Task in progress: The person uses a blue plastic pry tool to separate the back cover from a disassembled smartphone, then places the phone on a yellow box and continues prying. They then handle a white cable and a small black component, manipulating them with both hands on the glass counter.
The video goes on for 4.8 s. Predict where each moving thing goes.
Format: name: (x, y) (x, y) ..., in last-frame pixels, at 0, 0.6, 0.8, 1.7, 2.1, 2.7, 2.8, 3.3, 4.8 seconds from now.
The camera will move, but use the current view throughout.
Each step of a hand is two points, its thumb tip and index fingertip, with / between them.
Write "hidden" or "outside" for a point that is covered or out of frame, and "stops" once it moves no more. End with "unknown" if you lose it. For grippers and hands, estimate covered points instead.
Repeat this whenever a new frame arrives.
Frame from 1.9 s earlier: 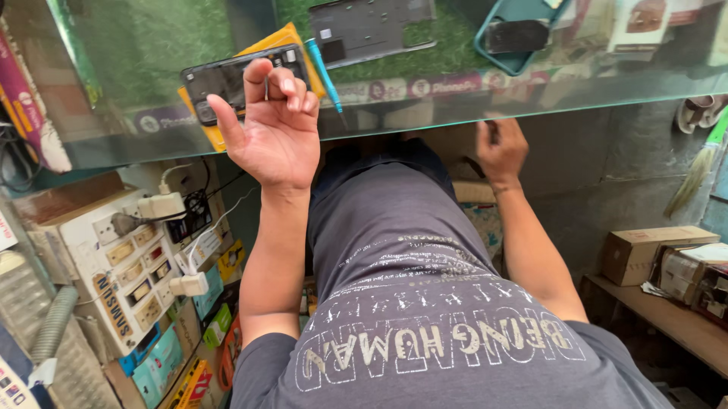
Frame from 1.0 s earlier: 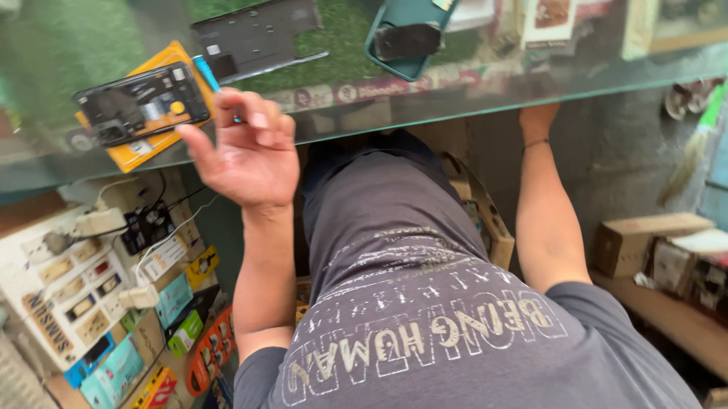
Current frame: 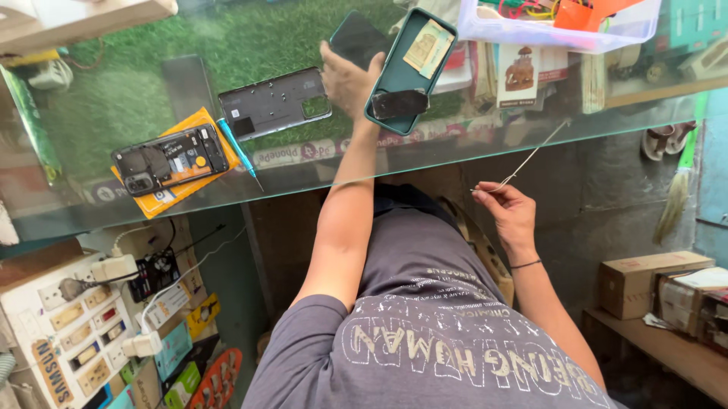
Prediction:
blue smartphone: (357, 40) (364, 40) (356, 44) (453, 186) (482, 188) (474, 183) (474, 184) (477, 187) (488, 188)
ejector pin on white string: (514, 174) (512, 172) (517, 172) (549, 149) (544, 150) (525, 166) (523, 167) (517, 172) (500, 173)
left hand: (383, 46)/(317, 33) (386, 50)/(351, 50) (373, 59)/(347, 56) (417, 184)/(441, 163) (432, 187)/(452, 154) (424, 179)/(440, 166) (423, 178)/(439, 168) (419, 182)/(439, 174) (418, 194)/(449, 171)
right hand: (481, 193)/(482, 183) (486, 181)/(487, 173) (489, 181)/(491, 174) (530, 164)/(536, 155) (541, 153)/(551, 140) (507, 169)/(512, 166) (503, 171)/(507, 165) (494, 180)/(504, 179) (489, 180)/(500, 181)

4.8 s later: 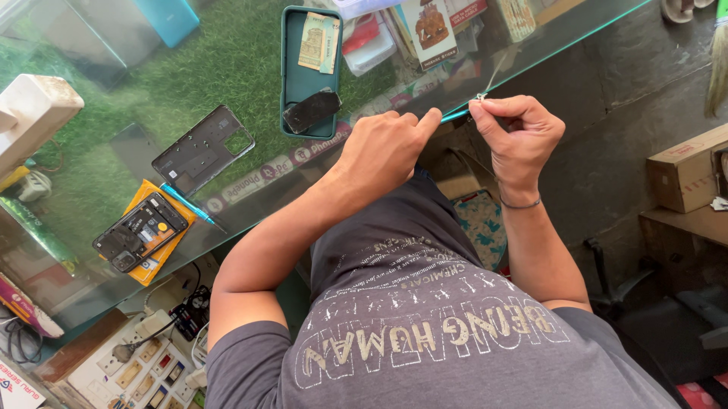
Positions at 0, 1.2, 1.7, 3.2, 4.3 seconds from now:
blue smartphone: (444, 119) (445, 118) (442, 125) (442, 126) (433, 159)
ejector pin on white string: (485, 93) (483, 96) (480, 97) (482, 97) (477, 125)
left hand: (408, 147)/(429, 113) (413, 150)/(434, 113) (409, 150)/(430, 117) (409, 151)/(430, 119) (395, 185)/(428, 153)
right hand: (475, 105)/(487, 103) (471, 109)/(480, 107) (473, 109)/(484, 107) (469, 115)/(478, 114) (459, 154)/(470, 147)

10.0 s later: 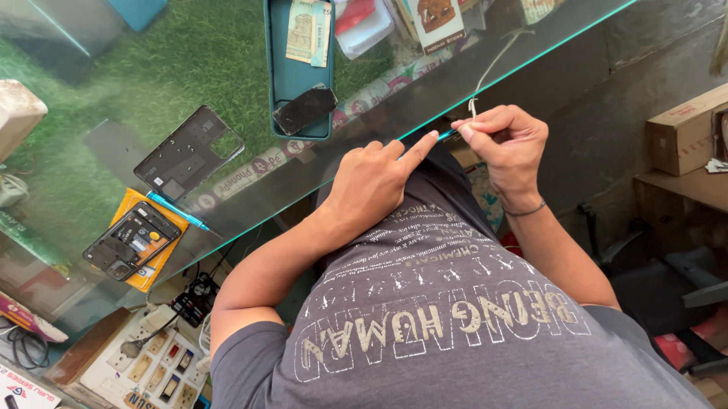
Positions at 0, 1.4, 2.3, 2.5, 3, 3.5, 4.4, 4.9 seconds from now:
blue smartphone: (441, 136) (440, 139) (432, 164) (428, 174) (420, 162) stops
ejector pin on white string: (473, 103) (468, 108) (518, 85) (531, 89) (504, 110) (487, 115) (473, 117) (484, 115)
left hand: (398, 171)/(433, 132) (398, 171)/(432, 134) (386, 190)/(423, 163) (387, 197)/(427, 171) (388, 189)/(430, 153) (392, 185)/(432, 149) stops
right hand: (466, 128)/(478, 132) (454, 138)/(462, 141) (513, 117)/(526, 114) (524, 122)/(542, 110) (491, 143)/(503, 136) (474, 141)/(482, 138) (478, 142)/(486, 137) (474, 147)/(482, 141)

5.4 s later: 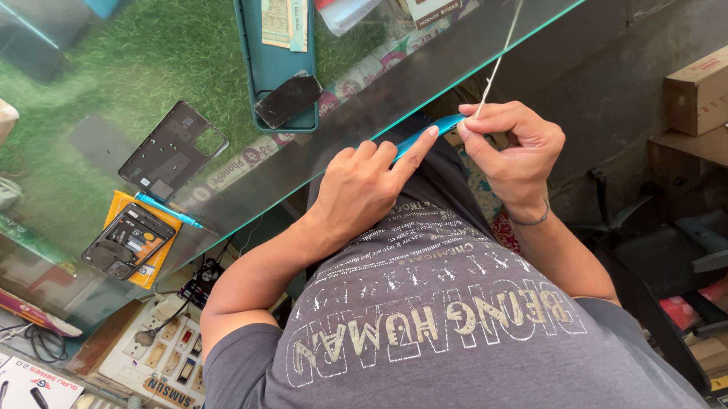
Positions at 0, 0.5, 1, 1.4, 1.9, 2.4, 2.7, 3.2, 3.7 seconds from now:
blue smartphone: (414, 139) (414, 140) (413, 139) (412, 140) (409, 145) (431, 131) (421, 117) (403, 115) (353, 117)
ejector pin on white string: (488, 86) (485, 88) (484, 87) (484, 88) (470, 96) (473, 87) (492, 72) hidden hidden
left hand: (395, 166)/(433, 128) (397, 166)/(432, 126) (396, 165)/(434, 125) (397, 165)/(434, 125) (394, 168)/(432, 127) (396, 164)/(433, 124) (395, 150)/(424, 111) (404, 144)/(394, 83) (331, 68)/(332, 62)
right hand: (466, 128)/(473, 124) (462, 131)/(471, 128) (461, 127)/(469, 127) (460, 130)/(466, 128) (454, 131)/(459, 126) (467, 114)/(480, 110) (493, 87)/(502, 80) (431, 98)/(435, 74) (380, 72)/(369, 44)

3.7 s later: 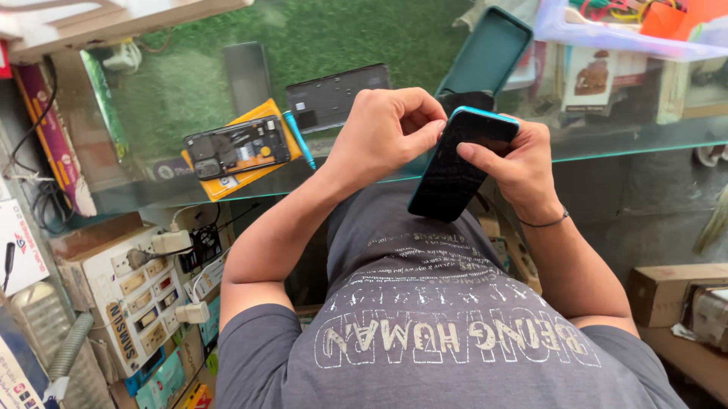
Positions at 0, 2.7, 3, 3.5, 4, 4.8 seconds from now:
blue smartphone: (461, 164) hidden (194, 100) stops
black smartphone without back cover: (237, 148) (237, 148) (231, 152) (208, 163) (131, 194) (93, 240)
left hand: (440, 126)/(440, 123) (241, 184)/(240, 188) (233, 174)/(238, 178) (242, 160)/(241, 154) (261, 161)/(245, 136) (262, 176)/(240, 165)
right hand: (462, 149)/(463, 127) (320, 134)/(290, 81) (320, 152)/(277, 97) (309, 144)/(285, 86) (286, 157)/(261, 106) (267, 139)/(272, 124)

